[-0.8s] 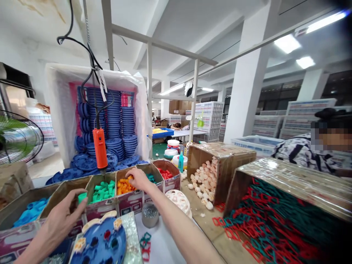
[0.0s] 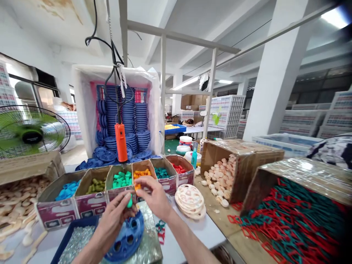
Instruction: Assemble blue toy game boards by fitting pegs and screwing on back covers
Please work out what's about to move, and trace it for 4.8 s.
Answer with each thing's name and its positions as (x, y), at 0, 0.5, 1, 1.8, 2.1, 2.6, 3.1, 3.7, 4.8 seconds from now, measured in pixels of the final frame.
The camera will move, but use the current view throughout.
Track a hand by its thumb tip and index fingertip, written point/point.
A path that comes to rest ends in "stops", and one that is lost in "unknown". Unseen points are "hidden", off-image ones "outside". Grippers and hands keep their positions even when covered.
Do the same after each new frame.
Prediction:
green peg: (129, 202) (137, 229) (132, 245) outside outside outside (123, 246) (124, 249) (124, 249)
orange peg: (137, 187) (142, 217) (142, 237) (136, 237) (135, 241) stops
left hand: (132, 194)/(135, 192) (138, 225)/(147, 216) (136, 247)/(145, 234) outside outside outside outside outside/(69, 250) unknown
right hand: (140, 188)/(135, 181) (140, 225)/(143, 202) (139, 249)/(135, 235) (135, 239)/(126, 235) (133, 241)/(127, 232) outside (120, 247)/(110, 247) (109, 221)/(104, 222) (90, 200)/(92, 195)

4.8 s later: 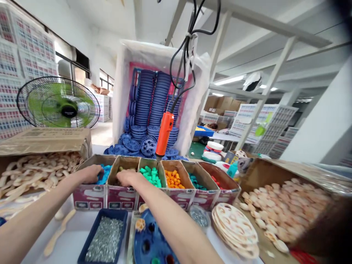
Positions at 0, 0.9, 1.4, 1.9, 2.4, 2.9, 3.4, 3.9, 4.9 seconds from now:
olive peg: hidden (130, 180) (158, 222) (156, 246) (149, 248) (149, 247) (149, 245) (149, 249) (148, 248)
light blue peg: hidden (103, 170) (103, 242) outside outside outside outside outside outside
right hand: (118, 188)/(119, 182) (129, 187)/(127, 174) (155, 239)/(154, 223) (161, 252)/(153, 244) (161, 252)/(140, 245) (156, 255)/(140, 248) (149, 254)/(142, 249) (151, 244)/(150, 246) (159, 246)/(153, 248)

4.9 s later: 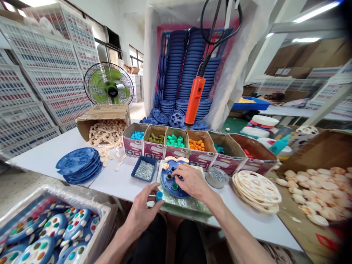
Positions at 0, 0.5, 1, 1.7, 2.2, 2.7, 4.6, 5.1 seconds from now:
light blue peg: (159, 195) (159, 194) (165, 190) (174, 168) stops
teal plastic frame clip: hidden hidden (211, 191) (211, 191) (211, 191) (211, 191) (346, 243) (346, 245)
left hand: (161, 200)/(161, 185) (161, 199)/(161, 183) (163, 196)/(160, 178) (154, 196)/(154, 185) (142, 189)/(144, 185) (143, 181)/(144, 178) unknown
right hand: (176, 175)/(172, 176) (176, 176)/(169, 175) (167, 190)/(164, 185) (184, 163)/(180, 163) (222, 193)/(218, 190) (231, 205)/(226, 202) (341, 243)/(336, 242) (336, 243)/(337, 244)

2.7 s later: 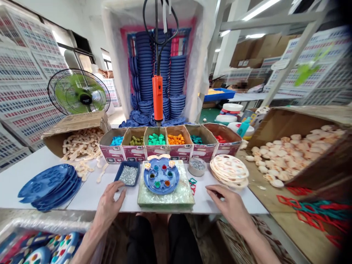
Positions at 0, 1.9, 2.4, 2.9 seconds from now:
teal plastic frame clip: (193, 182) (298, 200) (299, 201) (290, 198)
red plastic frame clip: hidden (285, 195) (284, 195) (274, 190)
right hand: (209, 191)/(206, 189) (295, 201)/(292, 201) (293, 202)/(293, 202) (278, 196)/(280, 196)

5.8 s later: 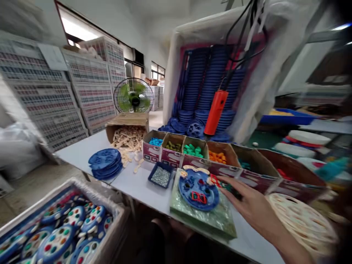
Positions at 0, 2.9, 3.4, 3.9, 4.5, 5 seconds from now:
teal plastic frame clip: (227, 187) (205, 182) stops
red plastic frame clip: (215, 180) (189, 180) stops
round blue back cover: (103, 158) (103, 158) (103, 158) (104, 156) (163, 190) (207, 213)
right hand: (221, 189)/(217, 179) (221, 187)/(214, 182) (242, 225)/(238, 221) unknown

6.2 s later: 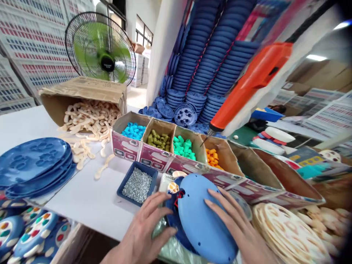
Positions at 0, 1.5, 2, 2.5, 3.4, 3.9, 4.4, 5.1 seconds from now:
round blue back cover: (207, 217) (197, 209) (202, 216) (214, 218) (223, 221) (216, 222) (215, 221) (211, 221)
left hand: (172, 228)/(174, 216) (186, 261)/(175, 191) (189, 258)/(182, 188) (190, 253)/(183, 186) (198, 198)/(198, 178) (205, 183)/(203, 174) (206, 185)/(204, 176) (203, 181)/(199, 175)
right hand: (207, 252)/(206, 203) (206, 251)/(205, 202) (198, 251)/(209, 204) (206, 255)/(226, 203) (201, 235)/(207, 193) (201, 242)/(207, 194) (199, 242)/(206, 194) (199, 238)/(204, 196)

